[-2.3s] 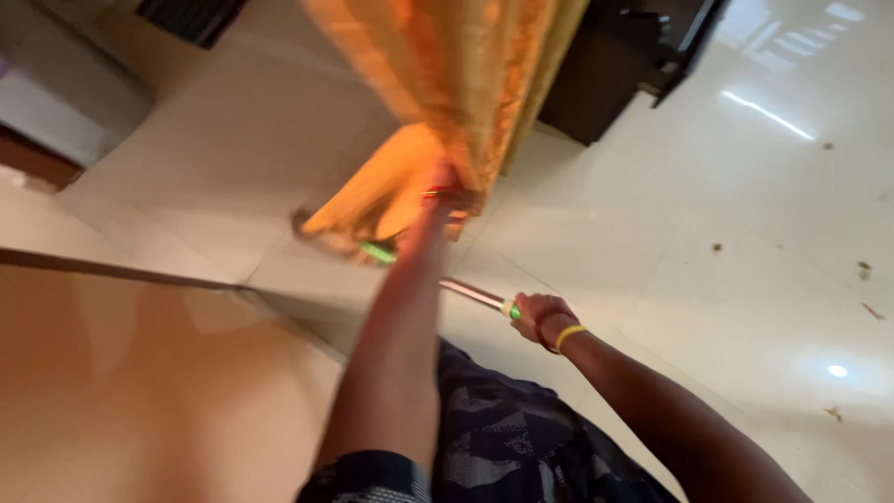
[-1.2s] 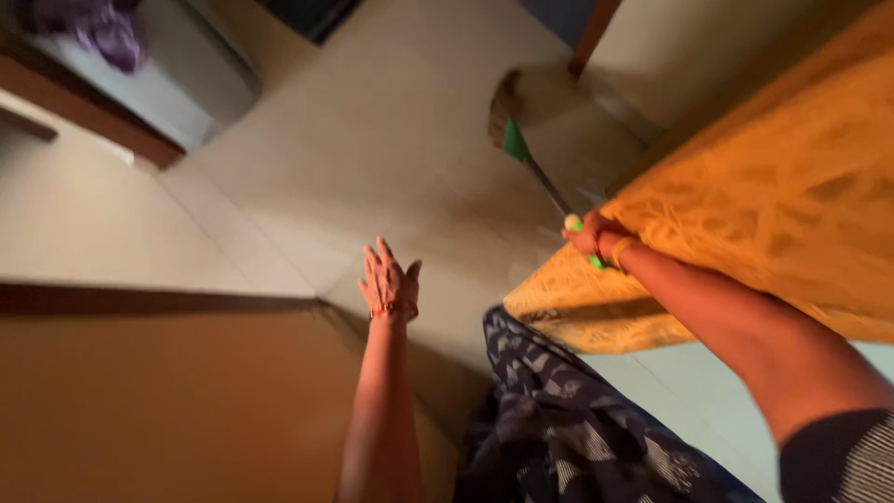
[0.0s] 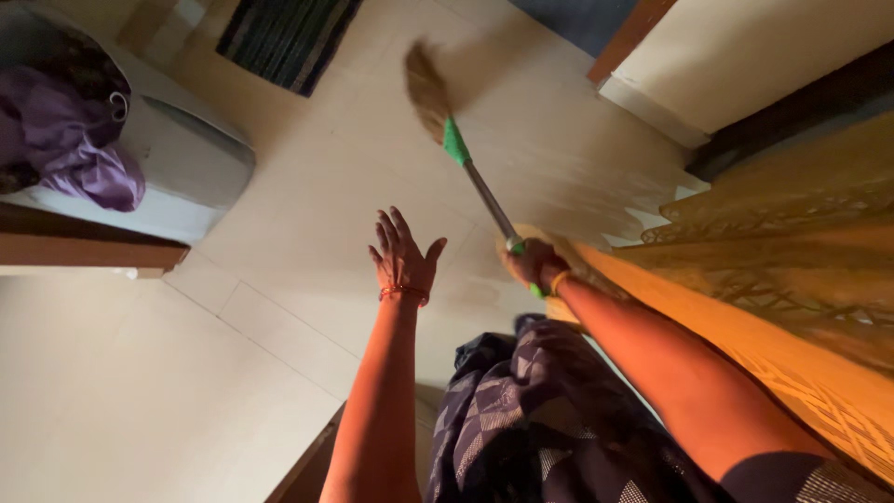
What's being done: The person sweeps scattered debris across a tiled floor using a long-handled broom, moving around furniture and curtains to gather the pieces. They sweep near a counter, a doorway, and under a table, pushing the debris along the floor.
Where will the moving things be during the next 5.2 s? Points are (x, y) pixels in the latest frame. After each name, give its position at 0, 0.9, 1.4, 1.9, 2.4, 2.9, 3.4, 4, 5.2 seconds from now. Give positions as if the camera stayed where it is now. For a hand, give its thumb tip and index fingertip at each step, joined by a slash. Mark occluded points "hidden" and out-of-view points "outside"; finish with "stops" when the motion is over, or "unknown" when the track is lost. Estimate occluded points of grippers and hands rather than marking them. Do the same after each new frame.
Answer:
grass broom with green and steel handle: (467, 163) (453, 87) (472, 116) (436, 149) (503, 186) (413, 206) (617, 336) (487, 284) outside
golden patterned curtain: (775, 279) (775, 279) (775, 279) (775, 279) (775, 279) (775, 279) (775, 279) (775, 279) (697, 91)
left hand: (445, 241)/(389, 208) (371, 196)/(317, 161) (397, 172)/(355, 127) (397, 203)/(372, 152) (402, 226)/(382, 175) (411, 238)/(400, 184) (413, 248)/(407, 192) (507, 366)/(514, 340) (719, 97)/(714, 37)
right hand: (503, 256)/(520, 276) (515, 161)/(533, 164) (458, 201)/(458, 207) (457, 241)/(471, 259) (471, 258)/(474, 270) (441, 308)/(459, 312) (581, 410)/(570, 434) (456, 471)/(460, 473) outside

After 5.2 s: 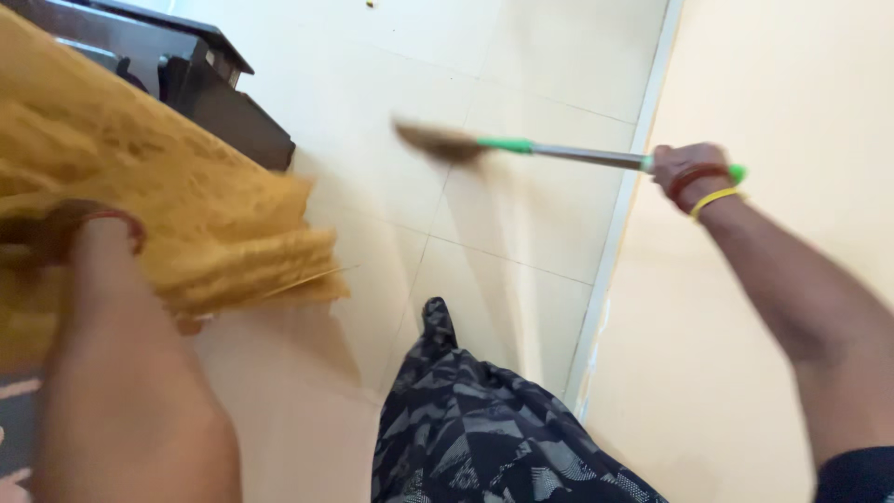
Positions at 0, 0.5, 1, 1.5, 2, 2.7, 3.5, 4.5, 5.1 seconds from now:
grass broom with green and steel handle: (538, 148) (524, 211) (458, 85) (449, 61) (524, 50) (485, 12) outside outside outside
golden patterned curtain: (147, 210) (152, 285) (171, 287) (254, 280) (225, 262) (222, 248) (165, 231) (275, 308) (275, 308)
left hand: (143, 200)/(79, 216) (417, 141)/(383, 110) (337, 100)/(298, 81) (469, 100)/(450, 85) (381, 70)/(343, 62) (413, 81)/(388, 78) (339, 50)/(319, 54) (424, 16)/(404, 16) outside
right hand: (660, 172)/(670, 165) (576, 331)/(591, 329) (509, 203)/(524, 198) (475, 140)/(479, 149) (516, 160)/(525, 162) (526, 137)/(545, 126) (534, 99)/(542, 79) (511, 18)/(516, 18) (624, 75)/(635, 73)

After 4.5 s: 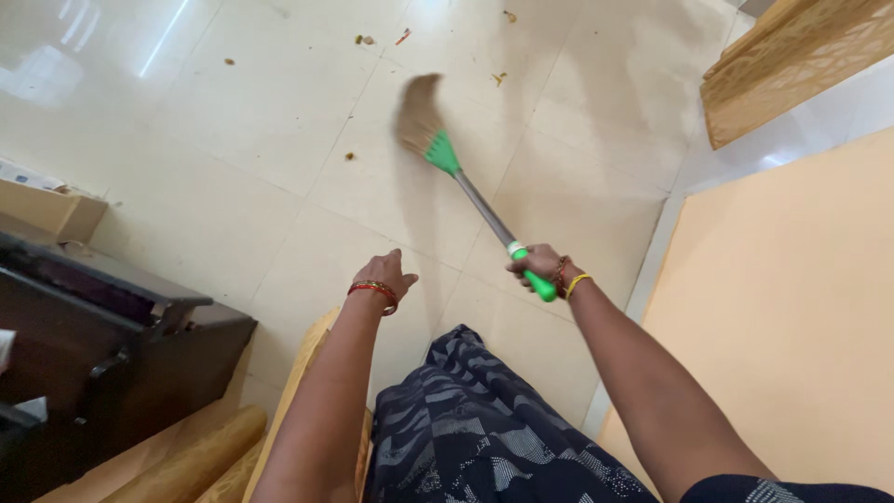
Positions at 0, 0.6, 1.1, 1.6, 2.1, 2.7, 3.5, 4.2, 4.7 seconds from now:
grass broom with green and steel handle: (458, 175) (625, 213) (585, 187) (445, 85) (501, 155) (651, 151) (516, 6) (676, 67) outside
small scraps of debris: (384, 39) (384, 39) (384, 39) (360, 27) (335, 22) (335, 22) outside (329, 9) (329, 9)
left hand: (415, 277)/(395, 263) (493, 245)/(476, 210) (459, 221)/(442, 198) (452, 185)/(434, 145) (458, 185)/(446, 144) (492, 155)/(481, 116) (547, 81)/(525, 37) (569, 46)/(545, 7) (518, 28)/outside
right hand: (508, 274)/(515, 265) (615, 341)/(627, 337) (566, 275)/(573, 280) (509, 210)/(515, 195) (549, 272)/(571, 273) (632, 246)/(646, 264) (578, 109)/(589, 104) (672, 154)/(688, 164) (548, 54)/(555, 64)

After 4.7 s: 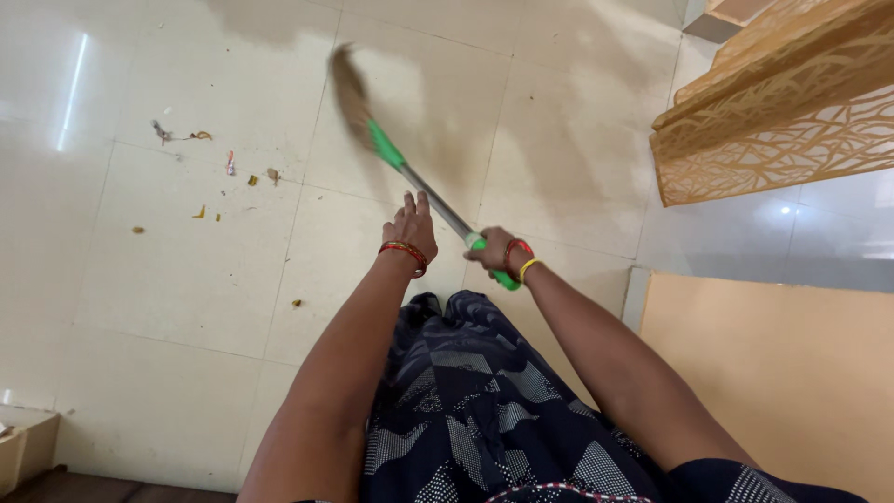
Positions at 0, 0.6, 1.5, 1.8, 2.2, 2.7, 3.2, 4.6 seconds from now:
grass broom with green and steel handle: (401, 165) (444, 181) (668, 172) (613, 109) (432, 72) (491, 135) (594, 128) (680, 191)
left hand: (429, 240)/(417, 189) (429, 227)/(421, 174) (485, 193)/(485, 144) (463, 188)/(453, 143) (461, 191)/(447, 147) (464, 187)/(455, 141) (462, 199)/(460, 151) (541, 149)/(527, 95)
right hand: (467, 257)/(478, 249) (545, 273)/(552, 260) (659, 259)/(672, 275) (614, 209)/(627, 207) (505, 160)/(516, 163) (578, 221)/(583, 207) (653, 264)/(670, 254) (632, 258)/(634, 268)

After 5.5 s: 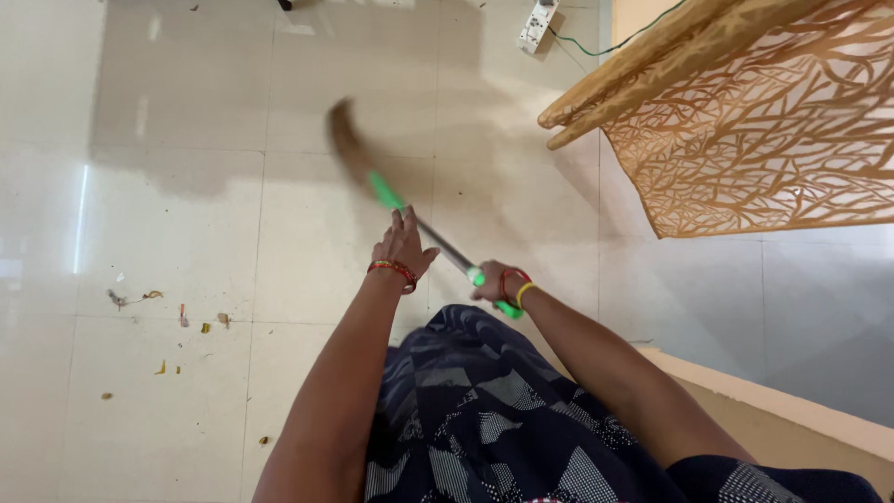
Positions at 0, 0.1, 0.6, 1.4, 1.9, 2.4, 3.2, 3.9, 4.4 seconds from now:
grass broom with green and steel handle: (397, 205) (376, 215) (523, 194) (541, 128) (473, 124) (549, 17) outside (548, 30) (513, 28)
left hand: (435, 254)/(405, 206) (435, 247)/(408, 199) (438, 232)/(417, 182) (395, 185)/(377, 139) (421, 168)/(409, 122) (459, 109)/(443, 65) (482, 66)/(463, 21) (457, 36)/outside (452, 35)/outside
right hand: (479, 300)/(484, 281) (482, 293)/(482, 276) (575, 323)/(584, 307) (519, 198)/(529, 203) (489, 219)/(501, 221) (527, 120)/(536, 123) (603, 96)/(616, 86) (576, 157)/(595, 136) (552, 137)/(562, 122)

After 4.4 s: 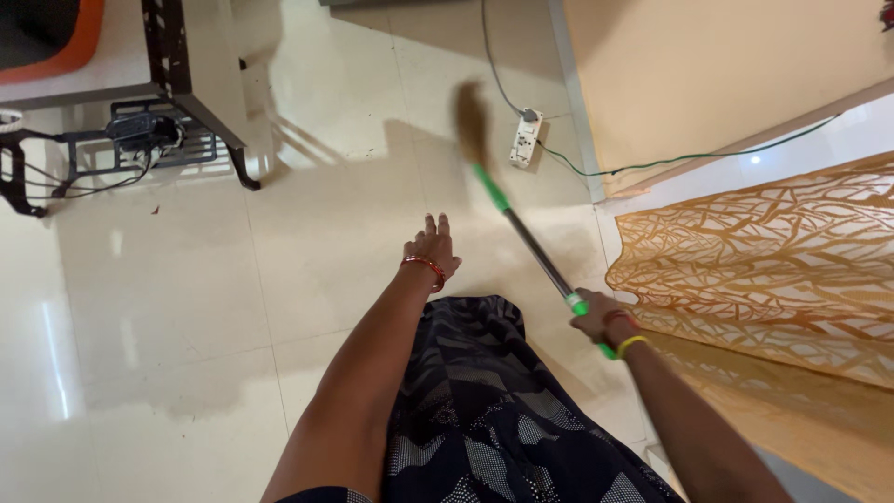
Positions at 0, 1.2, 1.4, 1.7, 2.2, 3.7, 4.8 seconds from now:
grass broom with green and steel handle: (504, 208) (537, 120) (556, 75) (548, 68) (548, 43) outside (540, 17)
left hand: (459, 262)/(440, 214) (510, 185)/(496, 136) (508, 159)/(488, 113) (513, 138)/(492, 91) (499, 91)/(483, 42) (480, 28)/outside (498, 102)/(483, 59)
right hand: (574, 321)/(577, 295) (547, 205)/(552, 202) (587, 187)/(598, 174) (550, 154)/(556, 154) (550, 131)/(553, 134) outside (568, 111)/(575, 107)

